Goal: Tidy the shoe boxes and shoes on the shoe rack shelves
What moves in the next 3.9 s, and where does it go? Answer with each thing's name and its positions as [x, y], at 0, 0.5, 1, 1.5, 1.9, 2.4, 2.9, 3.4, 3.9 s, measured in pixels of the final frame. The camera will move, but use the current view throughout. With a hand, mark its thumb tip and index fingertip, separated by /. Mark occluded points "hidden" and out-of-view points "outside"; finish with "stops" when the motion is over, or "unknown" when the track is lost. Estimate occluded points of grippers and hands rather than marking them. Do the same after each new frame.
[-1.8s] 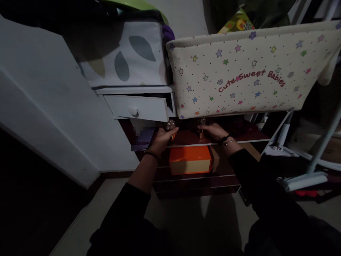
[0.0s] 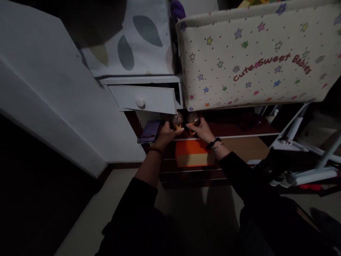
left hand: [184, 129]/[176, 119] [184, 129]/[176, 118] [184, 129]/[176, 119] [184, 129]/[177, 120] [185, 129]/[177, 120] [185, 130]/[176, 120] [186, 130]/[178, 121] [186, 138]/[172, 125] [244, 114]/[229, 113]
right hand: [186, 125]/[191, 117] [187, 126]/[193, 118] [187, 125]/[192, 118] [187, 126]/[193, 119] [187, 126]/[193, 118] [188, 126]/[193, 117] [187, 126]/[193, 117] [266, 127]/[271, 119] [260, 119]/[263, 118]

